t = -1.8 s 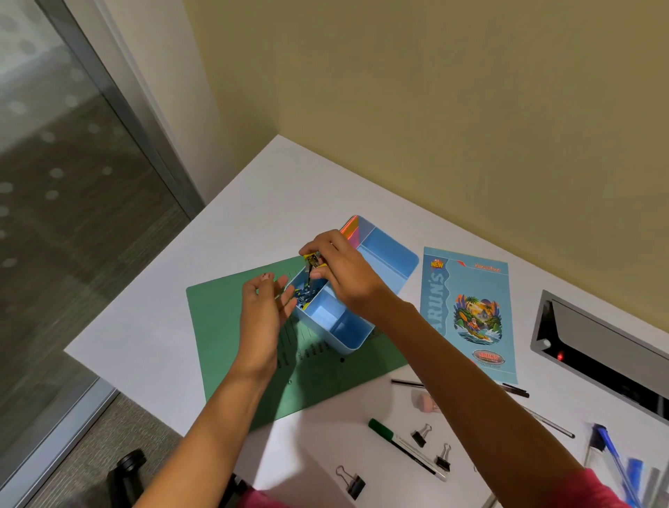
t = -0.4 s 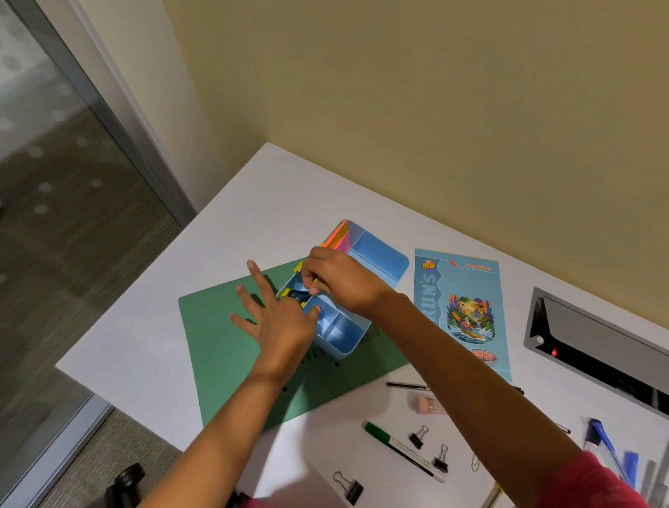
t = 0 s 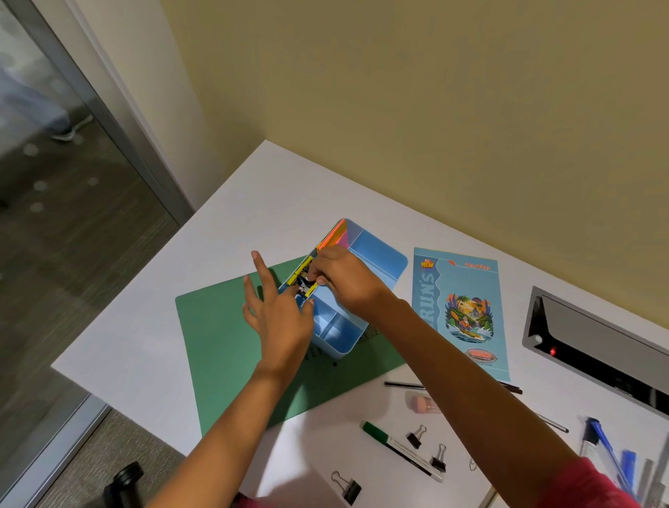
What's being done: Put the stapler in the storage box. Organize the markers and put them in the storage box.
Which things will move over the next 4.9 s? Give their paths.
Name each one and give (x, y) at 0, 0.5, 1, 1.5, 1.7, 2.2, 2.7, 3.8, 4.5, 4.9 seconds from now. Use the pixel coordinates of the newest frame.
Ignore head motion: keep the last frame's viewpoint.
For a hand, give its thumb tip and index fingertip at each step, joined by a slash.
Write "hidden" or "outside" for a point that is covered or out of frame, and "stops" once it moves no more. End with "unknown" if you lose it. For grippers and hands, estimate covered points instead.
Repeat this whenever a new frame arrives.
green-capped marker: (401, 450) (401, 450) (401, 450) (401, 450) (401, 450) (401, 450) (401, 450) (442, 458) (481, 474) (494, 488)
blue-capped marker: hidden (521, 439) (521, 439) (521, 439) (521, 439) (521, 439) (521, 439) (521, 439) (509, 436) (482, 460)
left hand: (311, 297)/(309, 299) (307, 298)/(301, 291) (296, 301)/(300, 290) (293, 299)/(299, 293) (293, 298)/(302, 299) (285, 308)/(289, 288) (338, 364)/(348, 361) (435, 451)/(450, 454) (475, 468)/(486, 465) (504, 484)/(503, 475)
right hand: (323, 275)/(315, 277) (322, 276)/(315, 274) (304, 280)/(311, 272) (302, 281)/(311, 276) (301, 280)/(312, 270) (337, 292)/(336, 292) (421, 418)/(421, 413) (453, 479)/(454, 480) (517, 467)/(527, 478) (493, 500)/(498, 506)

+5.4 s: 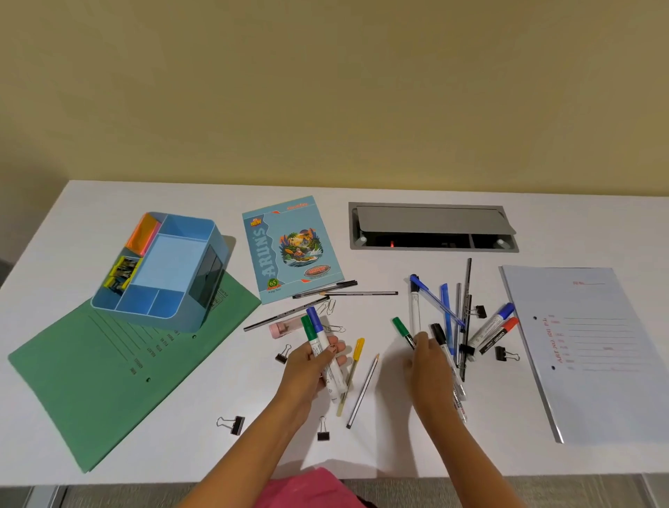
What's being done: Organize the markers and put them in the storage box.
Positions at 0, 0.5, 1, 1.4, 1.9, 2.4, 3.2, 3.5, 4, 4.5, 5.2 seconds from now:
green-capped marker: (318, 354) (328, 352) (324, 351) (325, 359) (337, 368) (334, 364) (343, 359) (328, 358) (299, 357) (294, 348) (294, 340)
blue-capped marker: (326, 348) (336, 344) (327, 342) (326, 350) (341, 356) hidden hidden hidden hidden hidden hidden
green-capped marker: (410, 339) (365, 341) (332, 347) (331, 355) (342, 361) hidden hidden hidden hidden hidden hidden
white marker with blue band: (445, 378) (445, 378) (445, 378) (438, 361) (399, 357) (343, 362) (353, 356) (338, 358) (310, 354) (303, 342) (303, 334)
black-capped marker: (448, 359) (448, 359) (448, 359) (448, 359) (448, 359) (448, 359) (366, 341) (347, 350) (331, 348) (317, 340) (315, 331)
black-capped marker: (415, 306) (415, 306) (415, 306) (415, 306) (415, 306) (415, 306) (415, 306) (415, 306) (407, 305) (321, 320) (322, 322)
left hand: (336, 349)/(341, 341) (343, 341)/(350, 341) (336, 335)/(342, 337) (336, 343)/(342, 344) (353, 353)/(356, 359) (353, 347)/(359, 356) (378, 345)/(371, 345) (355, 345)/(355, 342) (330, 341)/(338, 339) (320, 325)/(325, 326) (322, 318)/(327, 320)
right hand: (414, 354)/(415, 348) (362, 345)/(369, 353) (371, 346)/(376, 347) (437, 377)/(446, 368) (396, 354)/(407, 351) (388, 352)/(387, 349) (370, 371)/(379, 369) (389, 344)/(391, 350) (405, 333)/(416, 344) (327, 360)/(332, 364) (463, 333)/(469, 336)

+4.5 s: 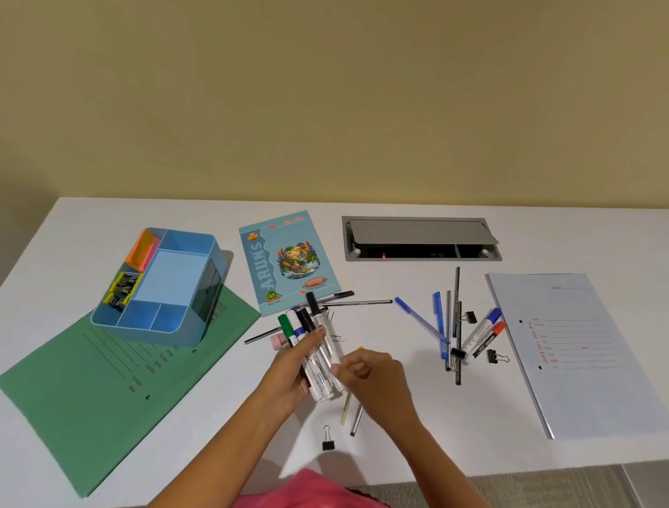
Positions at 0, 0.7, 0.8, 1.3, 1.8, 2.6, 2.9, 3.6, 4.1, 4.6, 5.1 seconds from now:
green-capped marker: (301, 356) (300, 349) (302, 347) (305, 348) (305, 350) (344, 321) (354, 317) (342, 306) (362, 308) (358, 307) (339, 313)
white marker with blue band: (308, 351) (310, 340) (311, 332) (307, 317) (307, 316) (355, 294) (366, 285) (341, 284) (356, 283) (352, 285) (329, 296)
black-capped marker: (320, 349) (321, 337) (323, 334) (324, 337) (325, 343) hidden hidden hidden hidden hidden hidden
blue-capped marker: (481, 330) (485, 325) (485, 324) (487, 326) (477, 311) (378, 314) (376, 304) (350, 297) (375, 302) (373, 295) (348, 307)
red-capped marker: (489, 339) (489, 339) (496, 329) (497, 328) (490, 322) (369, 316) (372, 302) (359, 298) (388, 297) (396, 313) (425, 323)
left hand: (325, 333)/(329, 334) (326, 327)/(331, 328) (327, 324)/(335, 325) (329, 333)/(334, 325) (331, 337)/(332, 330) (363, 327)/(356, 309) (374, 320)/(368, 302) (366, 302)/(353, 292) (393, 307)/(374, 288) (387, 298)/(372, 284) (359, 306)/(351, 300)
right hand: (334, 367)/(338, 371) (457, 338)/(463, 340) (464, 339)/(480, 341) (469, 341)/(494, 341) (469, 337)/(482, 335) (355, 335)/(357, 313) (369, 322)/(372, 297) (353, 324)/(354, 304) (370, 307)/(359, 298) (376, 307)/(368, 296) (412, 348)/(427, 337)

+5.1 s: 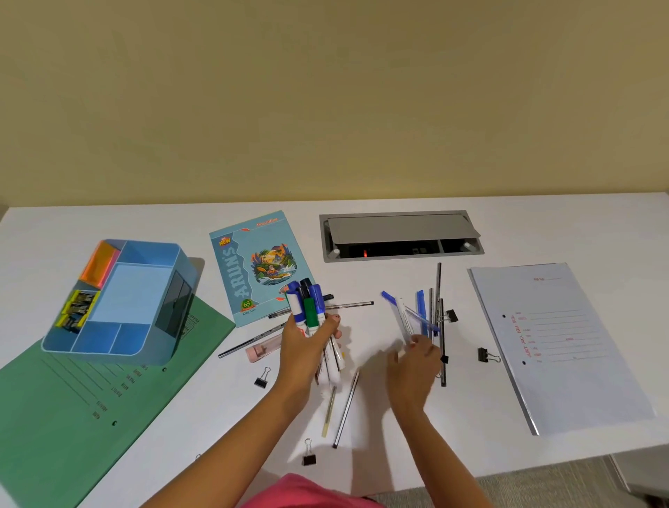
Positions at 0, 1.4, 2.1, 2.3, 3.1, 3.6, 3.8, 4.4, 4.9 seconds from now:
green-capped marker: (314, 325) (391, 352) (415, 357) (417, 359) (386, 355) (290, 327) (240, 325) (153, 303) (137, 298)
red-capped marker: (406, 327) (408, 347) (427, 359) (430, 360) (412, 348) (322, 300) (270, 291) (207, 294) (156, 296)
left hand: (335, 316)/(325, 309) (383, 344)/(404, 336) (416, 358)/(421, 354) (421, 366)/(424, 343) (399, 381)/(398, 350) (312, 356)/(308, 325) (263, 351)/(257, 325) (159, 330)/(143, 312) (89, 277)/(149, 298)
right hand: (395, 352)/(409, 339) (365, 345)/(408, 330) (396, 349)/(423, 327) (402, 346)/(427, 328) (359, 347)/(391, 313) (260, 319)/(289, 277) (202, 320)/(224, 274) (136, 276)/(142, 268) (111, 276)/(129, 267)

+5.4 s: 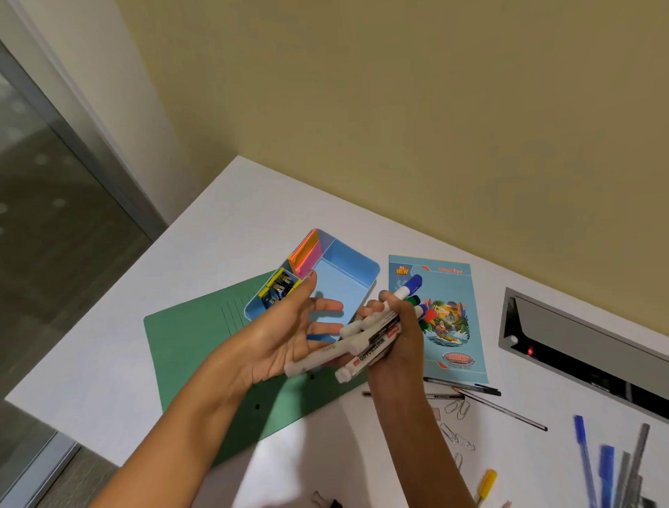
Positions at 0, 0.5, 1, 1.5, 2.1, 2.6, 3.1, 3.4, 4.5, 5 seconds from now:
green-capped marker: (367, 331) (383, 324) (365, 326) (305, 279) (279, 287) (280, 298) (267, 316) (275, 322) (271, 328) (271, 328)
red-capped marker: (387, 337) (408, 330) (400, 323) (341, 265) (309, 279) (310, 283) (297, 321) (296, 324) hidden hidden
left hand: (316, 275)/(344, 308) (326, 304)/(356, 300) (318, 300)/(357, 293) (232, 251)/(271, 248) (244, 258)/(285, 252) (243, 276)/(284, 271) (253, 279)/(287, 273) (264, 280)/(291, 281) (259, 300)/(278, 278) (225, 295)/(237, 279)
right hand: (382, 293)/(380, 292) (377, 298)/(396, 272) (334, 317)/(360, 292) (291, 265)/(304, 250) (265, 284)/(285, 257) (265, 297)/(290, 267) (264, 318)/(284, 279) (271, 314)/(280, 292) (292, 311)/(287, 291) (291, 312)/(287, 295)

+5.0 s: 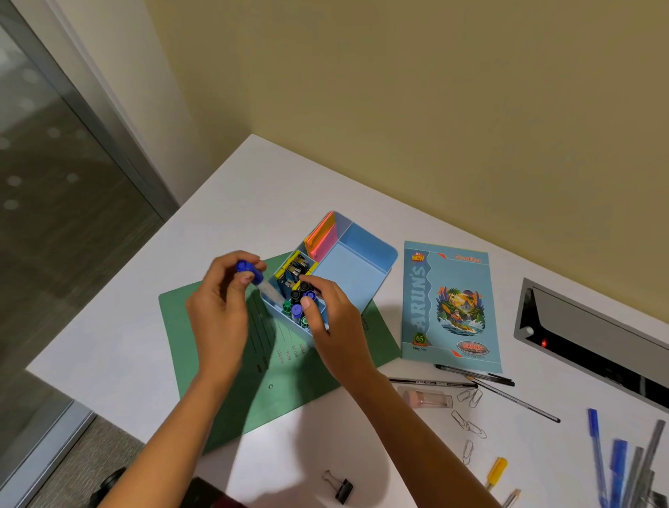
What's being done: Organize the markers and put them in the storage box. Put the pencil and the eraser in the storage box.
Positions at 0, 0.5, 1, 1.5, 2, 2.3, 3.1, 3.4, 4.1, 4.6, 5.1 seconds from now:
left hand: (244, 275)/(257, 260) (232, 259)/(247, 245) (263, 286)/(288, 282) (259, 262)/(277, 254) (325, 321)/(319, 274) (296, 309)/(312, 271) (285, 304)/(305, 269) (281, 288)/(307, 271) (339, 337)/(348, 339) (379, 408)/(396, 395) (390, 395)/(406, 383)
right hand: (308, 295)/(304, 277) (308, 295)/(304, 277) (328, 286)/(316, 278) (293, 297)/(297, 275) (346, 283)/(358, 277) (328, 301)/(344, 290) (303, 323)/(315, 318) (313, 317)/(311, 303) (398, 371)/(393, 360) (455, 417)/(459, 395) (454, 392)/(466, 394)

